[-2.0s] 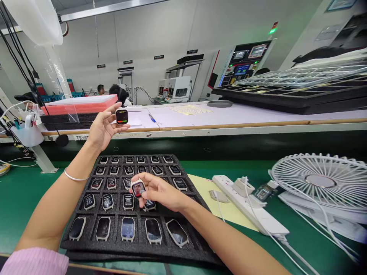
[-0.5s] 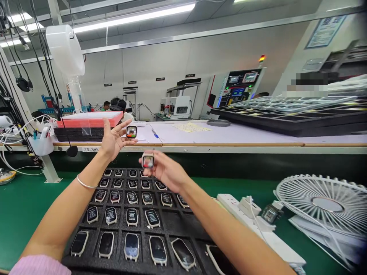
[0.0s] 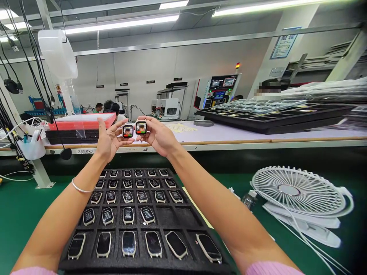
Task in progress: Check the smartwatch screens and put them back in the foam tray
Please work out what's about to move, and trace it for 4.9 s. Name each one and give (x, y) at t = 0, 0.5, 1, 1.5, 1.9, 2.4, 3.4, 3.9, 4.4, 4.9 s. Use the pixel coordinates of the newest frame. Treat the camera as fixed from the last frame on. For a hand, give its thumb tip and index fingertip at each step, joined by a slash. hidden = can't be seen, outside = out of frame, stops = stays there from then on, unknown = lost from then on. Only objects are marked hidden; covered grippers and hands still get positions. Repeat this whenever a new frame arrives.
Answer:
silver smartwatch: (128, 131) (128, 132) (129, 152) (129, 179) (131, 183) (130, 186) (131, 187) (131, 189) stops
silver smartwatch: (141, 128) (140, 129) (142, 150) (141, 178) (143, 182) (141, 184) (143, 184) (143, 186) stops
left hand: (97, 115)/(129, 119) (96, 116)/(128, 120) (103, 136)/(130, 142) (134, 186)/(130, 171) (137, 188)/(131, 175) (135, 187)/(130, 179) (134, 188)/(132, 178) (134, 193)/(131, 180) (136, 193)/(132, 182) (135, 193)/(133, 184)
right hand: (145, 121)/(139, 119) (144, 122)/(139, 121) (145, 143)/(139, 142) (142, 186)/(139, 171) (143, 187)/(140, 175) (143, 185)/(139, 177) (143, 190)/(140, 178) (146, 193)/(140, 180) stops

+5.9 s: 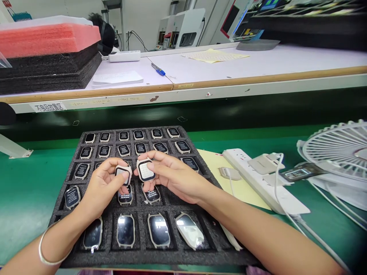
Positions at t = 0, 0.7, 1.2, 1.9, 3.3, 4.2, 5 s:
right hand: (144, 163)/(139, 161) (144, 168)/(139, 159) (144, 166)/(139, 161) (145, 179)/(138, 159) (145, 183)/(138, 160) (145, 180)/(140, 161) (144, 176)/(141, 163)

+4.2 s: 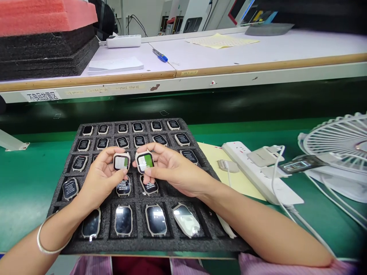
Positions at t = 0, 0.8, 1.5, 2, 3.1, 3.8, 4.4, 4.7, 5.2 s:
silver smartwatch: (121, 162) (123, 164) (125, 166) (125, 163) (125, 159) (123, 164) (158, 171) (179, 182) (176, 185)
silver smartwatch: (145, 161) (147, 162) (148, 163) (148, 161) (148, 157) (151, 162) (190, 146) (210, 180) (207, 184)
left hand: (131, 170)/(123, 153) (129, 166)/(126, 155) (128, 163)/(126, 158) (129, 165)/(127, 152) (127, 163)/(125, 147) (126, 161)/(125, 154) (168, 189)/(161, 165) (185, 195)/(182, 175) (72, 204)/(68, 199)
right hand: (143, 172)/(138, 153) (142, 168)/(140, 154) (142, 162)/(141, 158) (143, 171)/(141, 154) (146, 165)/(142, 150) (144, 155)/(143, 154) (189, 167)/(179, 131) (208, 193)/(196, 171) (189, 213)/(173, 198)

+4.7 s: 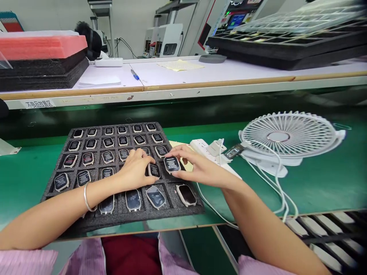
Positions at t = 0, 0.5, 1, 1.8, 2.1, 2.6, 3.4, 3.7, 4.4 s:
black foam tray: (122, 173) (122, 173) (122, 173) (127, 175) (128, 174) (123, 160) (120, 159) stops
silver smartwatch: (172, 164) (167, 158) (163, 152) stops
silver smartwatch: (79, 208) (79, 208) (47, 213) (27, 207) (30, 213) (40, 184) (100, 139) (98, 141) (98, 141)
silver smartwatch: (107, 204) (107, 204) (80, 208) hidden hidden hidden (109, 140) stops
left hand: (157, 179)/(155, 164) (66, 184)/(62, 184) (60, 208)/(51, 204) (23, 202)/(38, 199) (23, 210)/(36, 202) (39, 178)/(46, 179) (107, 145)/(101, 135) stops
right hand: (170, 173)/(163, 159) (154, 186)/(144, 178) (75, 214)/(81, 206) unknown

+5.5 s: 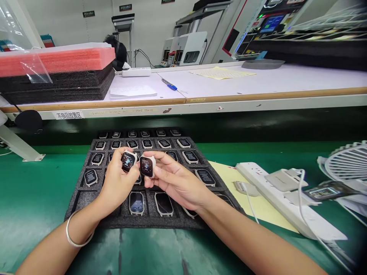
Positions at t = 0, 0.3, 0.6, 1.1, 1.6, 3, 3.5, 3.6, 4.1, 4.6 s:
silver smartwatch: (128, 160) (129, 160) (130, 161) (130, 161) (130, 161) (136, 159) (138, 162) stops
silver smartwatch: (147, 167) (148, 165) (148, 164) (148, 165) (148, 166) (154, 159) stops
left hand: (137, 163)/(132, 152) (137, 162)/(132, 152) (138, 162)/(133, 152) (139, 164)/(134, 152) (139, 165)/(134, 153) (135, 153)/(134, 147) (139, 163)/(137, 154) (139, 163)/(137, 153) (141, 163)/(137, 153) (143, 168)/(138, 153)
right hand: (155, 167)/(145, 155) (155, 166)/(145, 155) (155, 165)/(145, 153) (155, 166)/(145, 155) (155, 167)/(145, 156) (156, 158)/(150, 148) (152, 164)/(149, 152) (152, 163)/(149, 152) (152, 165)/(150, 152) (153, 169)/(151, 152)

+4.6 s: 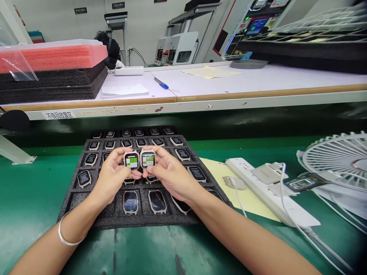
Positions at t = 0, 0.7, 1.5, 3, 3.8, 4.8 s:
silver smartwatch: (131, 161) (133, 164) (132, 163) (88, 249) (115, 166) (122, 171)
silver smartwatch: (148, 159) (150, 161) (149, 161) hidden (142, 165) (142, 166)
left hand: (135, 167)/(131, 153) (132, 163)/(132, 155) (135, 163)/(131, 155) outside/(94, 214) (124, 174)/(117, 153) (120, 166)/(123, 161)
right hand: (145, 168)/(143, 151) (145, 160)/(144, 153) (145, 162)/(144, 152) unknown

